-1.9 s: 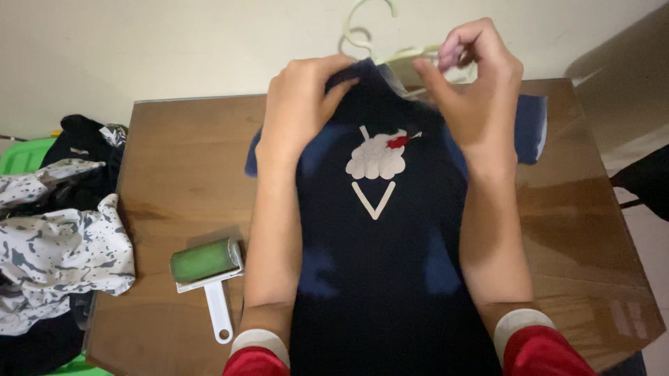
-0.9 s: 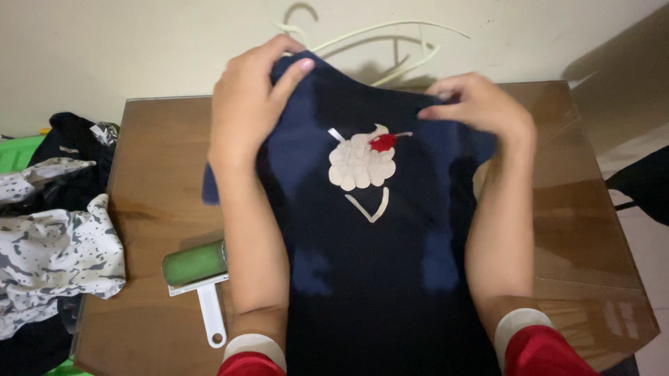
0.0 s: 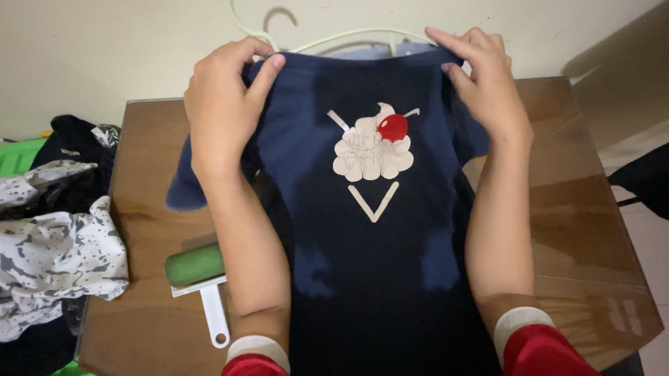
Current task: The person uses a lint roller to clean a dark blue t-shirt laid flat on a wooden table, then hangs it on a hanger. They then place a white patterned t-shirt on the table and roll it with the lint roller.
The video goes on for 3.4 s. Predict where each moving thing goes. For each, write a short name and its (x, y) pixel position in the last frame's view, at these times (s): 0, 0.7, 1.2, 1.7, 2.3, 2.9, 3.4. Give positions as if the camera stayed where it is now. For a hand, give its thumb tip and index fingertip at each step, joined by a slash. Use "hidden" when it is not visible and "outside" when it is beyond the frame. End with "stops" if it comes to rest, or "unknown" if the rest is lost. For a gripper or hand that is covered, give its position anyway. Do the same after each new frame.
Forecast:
pale green plastic hanger: (287, 56) (289, 60) (287, 60) (322, 73) (375, 97) (382, 84) (417, 64)
left hand: (283, 59)/(268, 57) (285, 64)/(270, 59) (284, 62)/(267, 55) (322, 77)/(310, 70) (359, 104)/(356, 88) (332, 96)/(333, 75) (320, 94)/(317, 76)
right hand: (446, 72)/(429, 37) (447, 66)/(448, 51) (455, 71)/(459, 58) (415, 88)/(419, 83) (389, 106)/(386, 57) (406, 88)/(403, 75) (447, 66)/(440, 55)

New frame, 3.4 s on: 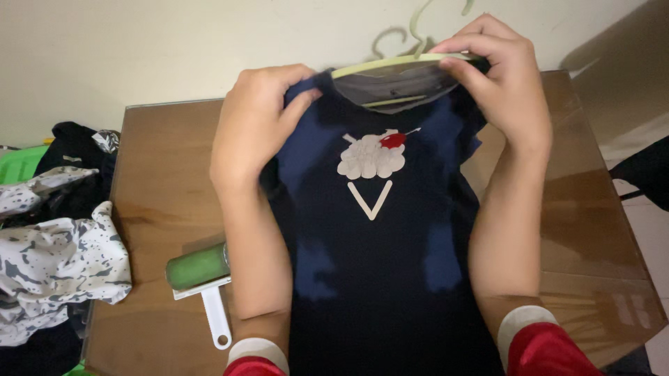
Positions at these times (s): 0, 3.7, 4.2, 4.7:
navy t-shirt with ice cream print: (373, 217) hidden (623, 82) outside

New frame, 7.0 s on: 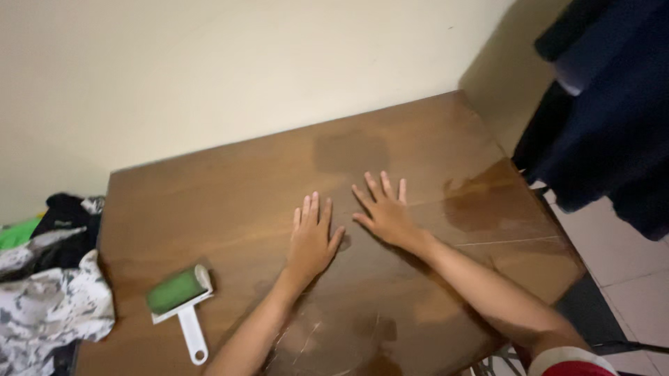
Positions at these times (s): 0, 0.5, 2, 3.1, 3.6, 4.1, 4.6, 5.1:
white speckled Bandung t-shirt: (52, 308) (52, 308) outside (48, 318) (120, 270) (181, 229) (164, 237) (167, 257)
charcoal gray garment: hidden hidden outside outside outside (29, 340) (21, 346) (24, 352)
left hand: (343, 228)/(327, 198) (333, 247)/(321, 216) (65, 340)/(48, 317) (59, 313)/outside (64, 317)/(45, 316) (68, 315)/(42, 322) (53, 293)/(45, 289) unknown
right hand: (355, 218)/(356, 187) (350, 227)/(348, 197) (50, 270)/(55, 264) (77, 260)/(76, 241) unknown

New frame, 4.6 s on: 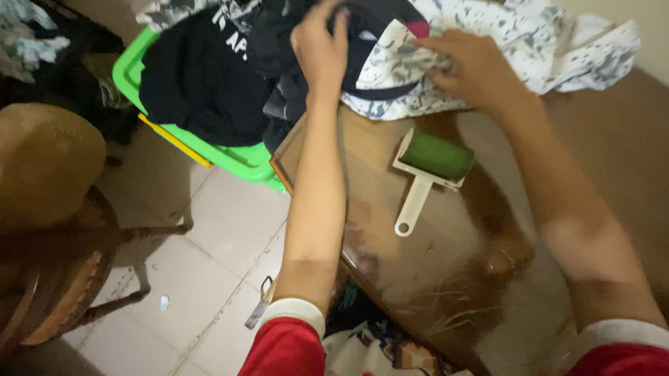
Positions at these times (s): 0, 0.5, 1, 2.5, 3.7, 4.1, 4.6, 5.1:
white speckled Bandung t-shirt: (502, 47) (461, 70) (494, 76) (543, 226) (600, 239) (551, 223) (508, 341) (558, 175)
charcoal gray garment: (303, 42) (305, 50) (306, 57) (319, 40) stops
right hand: (436, 75)/(427, 43) (493, 79)/(494, 45) (473, 63)/(462, 40) (658, 247)/(667, 193) outside outside outside outside

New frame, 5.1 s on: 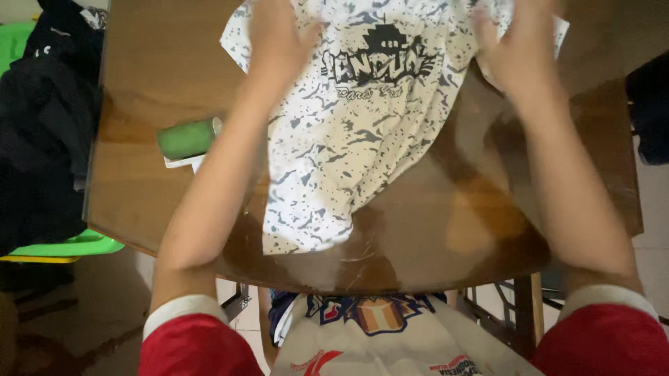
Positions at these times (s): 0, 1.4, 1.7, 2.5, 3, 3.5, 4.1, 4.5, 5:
white speckled Bandung t-shirt: (361, 104) (391, 55) (390, 56) (401, 54) (389, 80) (389, 141) (391, 135) (392, 138) (400, 131)
left hand: (322, 27)/outside (361, 136)/(367, 110) (365, 120)/(366, 100) (292, 96)/(312, 75) (286, 138)/(317, 123) (277, 284)/(302, 254) (325, 235)/(328, 163) (323, 195)/(321, 149) (335, 29)/outside
right hand: (482, 20)/outside (398, 152)/(397, 117) (389, 157)/(397, 96) (539, 69)/(530, 72) (529, 82)/(517, 82) (517, 271)/(514, 259) (466, 238)/(470, 163) (494, 256)/(505, 182) (518, 179)/(514, 120)

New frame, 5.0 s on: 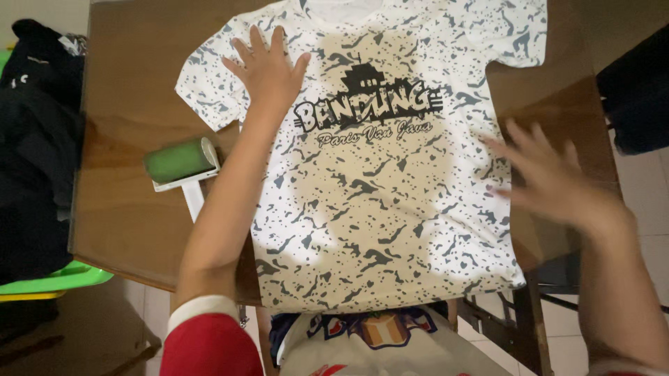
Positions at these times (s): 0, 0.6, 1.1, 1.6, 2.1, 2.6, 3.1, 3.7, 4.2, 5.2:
white speckled Bandung t-shirt: (376, 151) (378, 148) (376, 149) (379, 149) (379, 148) (375, 137) (379, 143) (377, 147) (374, 148) (378, 142)
left hand: (308, 59)/(277, 26) (314, 47)/(279, 6) (263, 22)/(225, 5) (300, 26)/outside (331, 36)/(316, 5) (356, 182)/(352, 146) (339, 249)/(316, 203) (338, 270)/(313, 213) (336, 274)/(310, 217) (362, 112)/(354, 72)
right hand: (490, 191)/(481, 136) (453, 32)/outside (465, 31)/outside (468, 31)/outside (468, 31)/outside (474, 19)/outside (463, 247)/(465, 201) (459, 257)/(494, 213) (482, 263)/(491, 221) (441, 102)/(435, 75)

